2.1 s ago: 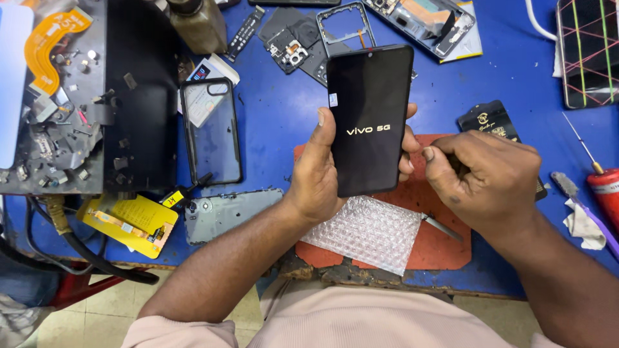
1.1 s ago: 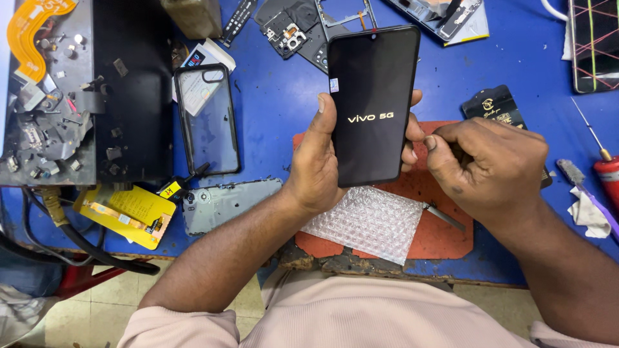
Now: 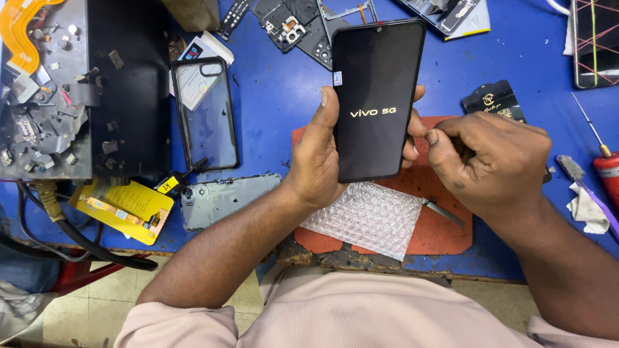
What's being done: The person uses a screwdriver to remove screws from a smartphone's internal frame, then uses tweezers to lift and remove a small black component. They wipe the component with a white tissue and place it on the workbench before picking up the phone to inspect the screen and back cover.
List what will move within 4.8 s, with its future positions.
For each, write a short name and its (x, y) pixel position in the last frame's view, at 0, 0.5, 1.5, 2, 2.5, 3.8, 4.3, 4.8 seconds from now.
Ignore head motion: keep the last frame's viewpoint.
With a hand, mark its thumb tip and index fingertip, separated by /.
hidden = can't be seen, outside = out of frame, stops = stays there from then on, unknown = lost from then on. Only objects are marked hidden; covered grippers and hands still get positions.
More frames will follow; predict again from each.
black Vivo smartphone: (375, 102) (374, 103) (376, 101) (355, 95) (352, 90) (336, 82) (340, 83) (342, 86)
bubble wrap pouch: (366, 218) (366, 218) (366, 218) (366, 218) (361, 210) (371, 177) (364, 186) (364, 186)
left hand: (321, 86)/(407, 95) (321, 86)/(407, 97) (320, 87)/(409, 95) (296, 86)/(387, 85) (284, 81)/(381, 78) (271, 73)/(367, 95) (277, 72)/(370, 93) (275, 72)/(370, 80)
right hand: (436, 130)/(441, 136) (432, 128)/(439, 136) (437, 130)/(445, 134) (416, 194)/(425, 170) (392, 210)/(385, 176) (365, 217)/(341, 186) (365, 222)/(334, 212) (363, 225)/(338, 211)

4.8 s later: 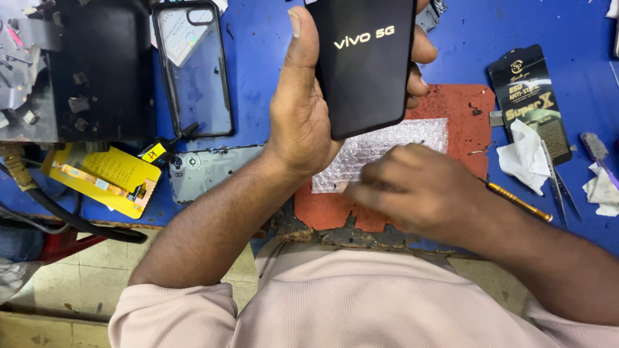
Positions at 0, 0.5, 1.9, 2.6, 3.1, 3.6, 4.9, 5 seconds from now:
black Vivo smartphone: (365, 39) (367, 44) (398, 54) (444, 75) (433, 78) (461, 75) (448, 103) (450, 103)
left hand: (286, 16)/(397, 34) (290, 23)/(401, 29) (337, 39)/(435, 55) (384, 85)/(438, 97) (348, 82)/(419, 120) (244, 18)/(341, 4) (122, 227)/(54, 242) (111, 268)/(43, 286)
right hand: (372, 203)/(347, 187) (367, 205)/(332, 189) (461, 102)/(442, 103) (499, 92)/(432, 116) (502, 122)/(410, 118) (532, 149)/(427, 105) (539, 165)/(444, 133) (555, 159)/(436, 129)

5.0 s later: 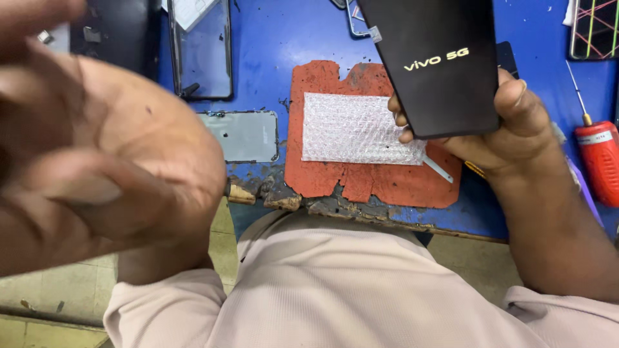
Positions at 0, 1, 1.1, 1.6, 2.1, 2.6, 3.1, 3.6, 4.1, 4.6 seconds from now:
black Vivo smartphone: (437, 54) (498, 32) (495, 33) (483, 38) (481, 41) (464, 51) (447, 77) (448, 73) (437, 58) (430, 43)
left hand: (124, 143)/(63, 129) (266, 181)/(271, 176) (268, 181)/(274, 175) (272, 173)/(279, 171) (269, 174)/(278, 171) (247, 228)/(241, 233) (258, 237)/(258, 233) (400, 186)/(396, 124) (393, 216)/(417, 187) (318, 3)/outside
right hand: (523, 95)/(422, 84) (507, 66)/(496, 25) (502, 69)/(493, 29) (493, 69)/(480, 30) (494, 69)/(477, 37) (484, 73)/(470, 41) (483, 77)/(453, 78) (478, 74)/(449, 70) (487, 72)/(441, 47) (476, 73)/(420, 38)

